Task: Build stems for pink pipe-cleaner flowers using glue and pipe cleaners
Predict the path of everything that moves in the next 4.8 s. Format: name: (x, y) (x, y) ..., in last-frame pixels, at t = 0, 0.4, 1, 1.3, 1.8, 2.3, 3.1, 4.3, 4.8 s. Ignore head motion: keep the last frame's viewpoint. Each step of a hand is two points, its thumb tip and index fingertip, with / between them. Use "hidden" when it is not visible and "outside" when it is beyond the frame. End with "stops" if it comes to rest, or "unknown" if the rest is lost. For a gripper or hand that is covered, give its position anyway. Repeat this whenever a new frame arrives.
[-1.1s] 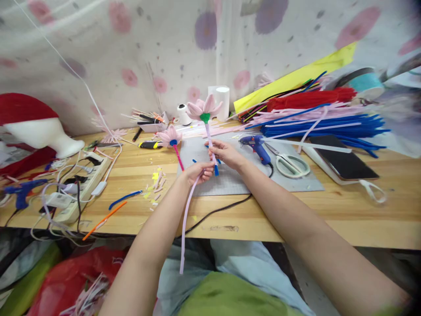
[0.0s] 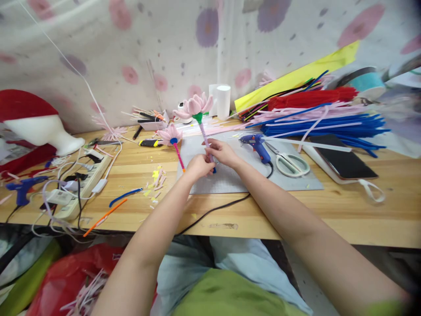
pink pipe-cleaner flower with green base: (199, 120) (196, 121) (169, 118) (169, 125) (166, 131) (166, 129) (175, 115) (188, 119) (178, 129)
long pale pink pipe cleaner: (197, 215) (201, 215) (194, 205) (193, 206) (195, 208) (198, 209) (206, 208) (192, 207) (227, 212)
left hand: (215, 165)/(213, 167) (214, 166)/(213, 168) (208, 152)/(207, 155) (210, 152)/(208, 156) (208, 156)/(207, 158) (206, 158)/(207, 159) (203, 157)/(203, 156) (211, 153)/(209, 158) (213, 156)/(211, 160)
right hand: (206, 150)/(202, 145) (205, 150)/(200, 146) (207, 157)/(205, 159) (206, 157)/(207, 159) (205, 158)/(208, 159) (203, 159)/(208, 160) (206, 157)/(207, 159) (203, 148)/(203, 148) (201, 152)/(199, 150)

